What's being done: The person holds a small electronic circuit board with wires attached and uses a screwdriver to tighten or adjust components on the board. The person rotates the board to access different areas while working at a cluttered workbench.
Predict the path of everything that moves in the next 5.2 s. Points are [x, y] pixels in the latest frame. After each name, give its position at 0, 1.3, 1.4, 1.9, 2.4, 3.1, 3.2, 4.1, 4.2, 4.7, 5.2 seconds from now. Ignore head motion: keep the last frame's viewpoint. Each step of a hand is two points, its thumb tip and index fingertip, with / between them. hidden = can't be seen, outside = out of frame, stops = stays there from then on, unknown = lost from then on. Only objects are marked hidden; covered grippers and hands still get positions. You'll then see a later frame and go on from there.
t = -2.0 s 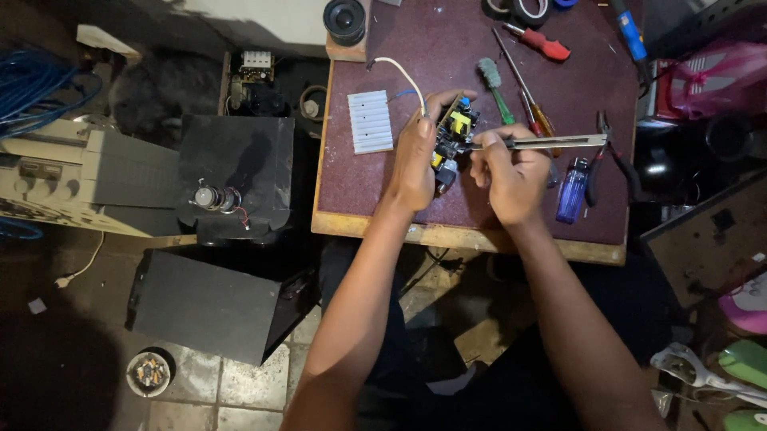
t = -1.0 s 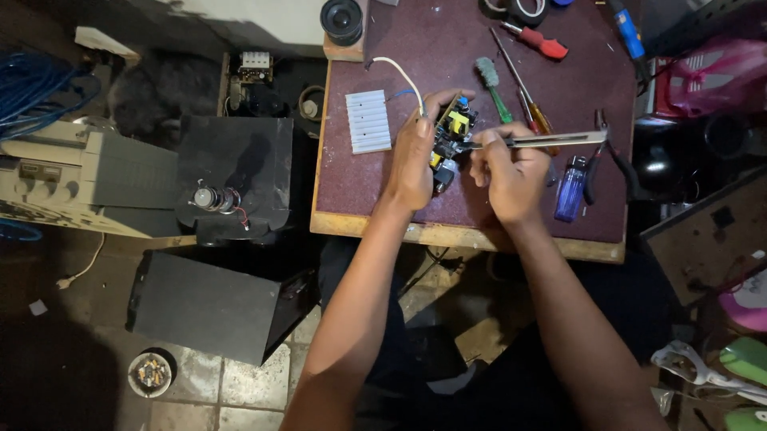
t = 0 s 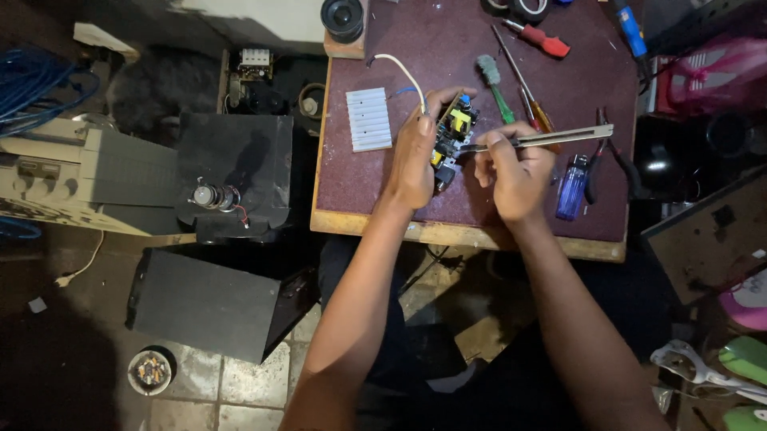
left hand: [426, 118]/[475, 88] [425, 119]/[473, 91] [426, 120]/[474, 91] [428, 120]/[474, 92] [428, 120]/[473, 91] [402, 107]/[464, 89] [401, 108]/[464, 89] [408, 111]/[466, 91] [409, 111]/[467, 91] stops

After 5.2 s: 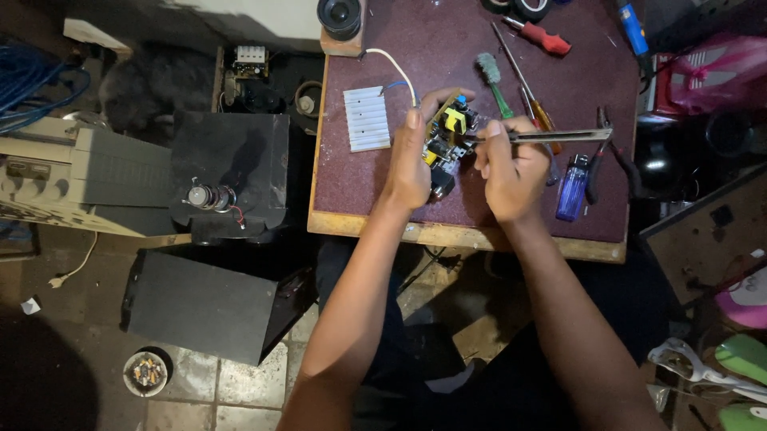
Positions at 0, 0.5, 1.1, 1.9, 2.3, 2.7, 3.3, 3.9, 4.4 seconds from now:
slim metal utility knife: [541, 136] [555, 137] [544, 137] [563, 118] [560, 120] [551, 116] stops
left hand: [415, 111]/[469, 91] [412, 110]/[470, 88] [411, 112]/[469, 89] [428, 126]/[473, 83] stops
right hand: [496, 127]/[479, 140] [513, 122]/[494, 135] [497, 125]/[481, 141] [523, 111]/[497, 125] [518, 114]/[497, 140] [508, 115]/[485, 138] [501, 118]/[481, 139] stops

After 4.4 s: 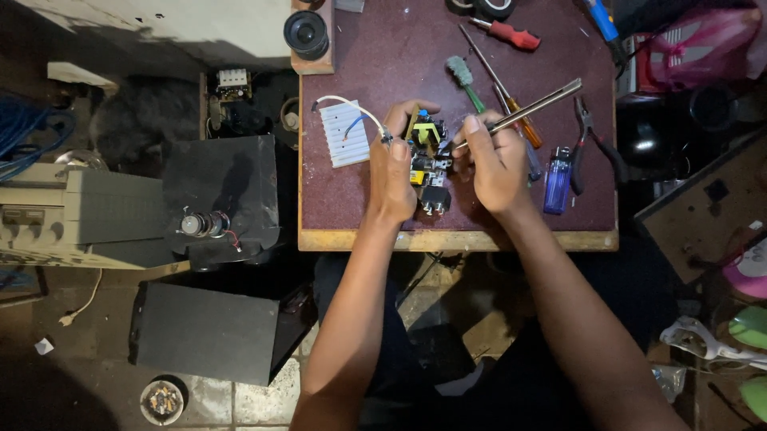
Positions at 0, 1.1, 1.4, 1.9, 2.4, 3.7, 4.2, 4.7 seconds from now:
slim metal utility knife: [519, 115] [521, 115] [524, 113] [521, 117] [519, 117] [547, 119] [526, 112] [517, 105]
left hand: [396, 139]/[437, 104] [400, 139]/[437, 103] [401, 139]/[438, 104] [399, 139]/[437, 103] [403, 137]/[439, 104] [384, 134]/[426, 89] stops
right hand: [473, 119]/[457, 145] [477, 117]/[460, 143] [481, 118]/[464, 141] [472, 120]/[458, 143] [471, 122]/[460, 143] [501, 124]/[487, 122] [488, 120]/[466, 132] [477, 124]/[462, 136]

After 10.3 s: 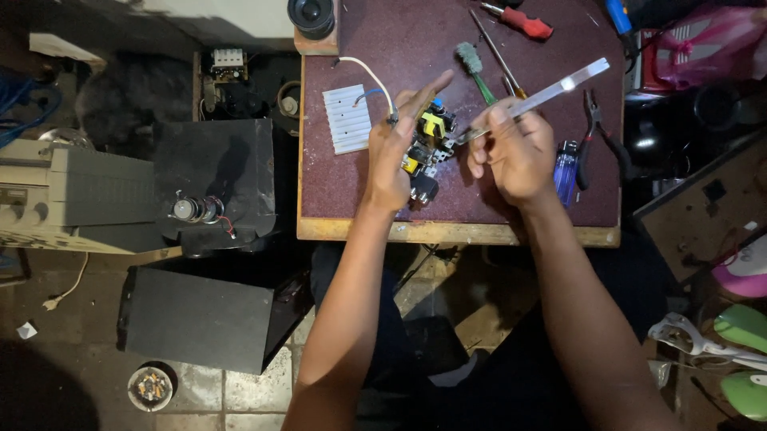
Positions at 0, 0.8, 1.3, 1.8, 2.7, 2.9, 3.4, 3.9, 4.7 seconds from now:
slim metal utility knife: [536, 99] [546, 114] [546, 110] [544, 101] [528, 103] [529, 101] [528, 101] [538, 142] [520, 152]
left hand: [416, 120]/[430, 83] [405, 117]/[461, 100] [408, 121]/[458, 98] [399, 116]/[437, 88] [405, 117]/[443, 89] [404, 120]/[441, 88] [403, 120]/[444, 93] [408, 122]/[446, 102] [409, 123]/[443, 110]
right hand: [491, 115]/[478, 130] [496, 106]/[488, 95] [505, 101]/[498, 88] [491, 118]/[480, 120] [472, 125]/[462, 131] [473, 124]/[464, 131] [472, 125]/[465, 132] [475, 142]/[471, 146] [460, 143]/[463, 151]

